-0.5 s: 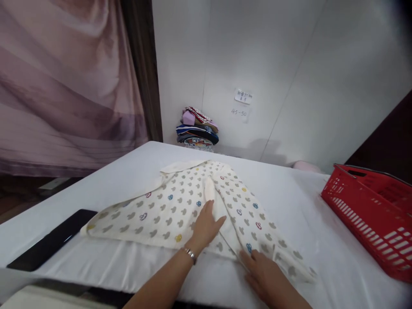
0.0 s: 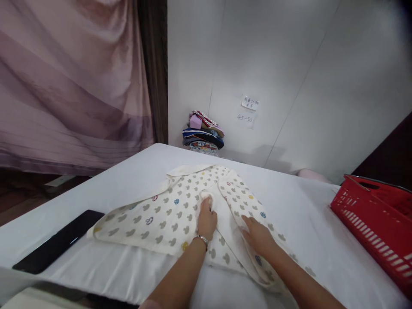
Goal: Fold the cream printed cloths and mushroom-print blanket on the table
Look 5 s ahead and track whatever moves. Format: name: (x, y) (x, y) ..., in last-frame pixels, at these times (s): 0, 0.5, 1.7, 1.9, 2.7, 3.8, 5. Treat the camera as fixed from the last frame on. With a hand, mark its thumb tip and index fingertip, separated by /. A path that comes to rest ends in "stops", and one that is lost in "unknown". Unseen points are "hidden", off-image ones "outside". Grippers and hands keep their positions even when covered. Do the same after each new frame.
cream mushroom-print blanket: (196, 215) (200, 216) (205, 217) (203, 215) (202, 214) (205, 213) (217, 220)
left hand: (212, 213)/(209, 198) (211, 214)/(209, 198) (208, 197)/(208, 201) (203, 194)/(204, 199) (199, 204)/(198, 197) (193, 201)/(193, 195) (204, 178)/(207, 172)
right hand: (245, 232)/(242, 218) (262, 206)/(259, 203) (256, 191)/(254, 194) (233, 189)/(232, 193) (207, 212)/(200, 207) (226, 236)/(216, 219) outside

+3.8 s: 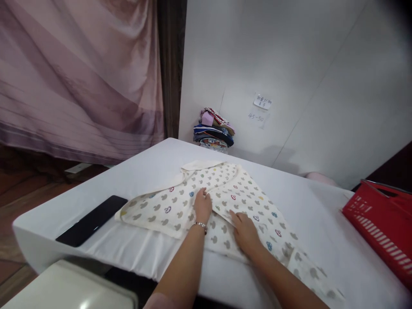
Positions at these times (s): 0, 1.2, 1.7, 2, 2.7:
cream mushroom-print blanket: (219, 206) (232, 212) (234, 211) (236, 212) (226, 213)
left hand: (207, 194)/(207, 188) (219, 172)/(222, 166) (215, 183)/(219, 179) (215, 183)/(219, 182) (252, 192)/(257, 183)
right hand: (239, 228)/(229, 212) outside/(334, 304) outside/(331, 296) outside/(338, 288) (281, 231)/(281, 211)

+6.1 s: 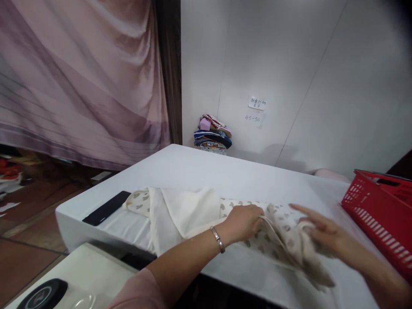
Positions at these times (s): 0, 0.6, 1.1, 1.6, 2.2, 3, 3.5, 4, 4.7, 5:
cream mushroom-print blanket: (225, 221) (228, 225) (248, 213) (246, 212) (239, 220) (238, 223) (232, 224) stops
left hand: (261, 220)/(264, 220) (249, 242)/(251, 237) (212, 179)/(217, 176) (188, 176)/(191, 173) (175, 221)/(186, 210) (192, 214)/(191, 219) (193, 208)/(197, 209) (182, 251)/(183, 254) (179, 256)/(184, 252) (181, 254)/(183, 254)

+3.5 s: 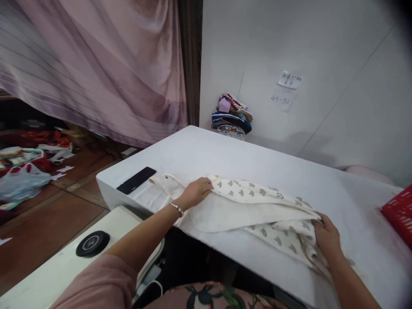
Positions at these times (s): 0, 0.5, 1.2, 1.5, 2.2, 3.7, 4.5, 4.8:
cream mushroom-print blanket: (248, 210) (246, 208) (246, 208) (247, 208) (238, 202) stops
left hand: (210, 190)/(214, 192) (199, 227)/(200, 229) (196, 231)/(200, 228) (198, 230)/(199, 229) (193, 201)/(196, 202) (239, 201)/(240, 199) (238, 195)/(238, 195) (235, 190)/(237, 188)
right hand: (313, 219)/(312, 212) (315, 221)/(312, 213) (315, 220)/(313, 213) (315, 221)/(311, 212) (319, 214)/(313, 207) (299, 214)/(293, 208) stops

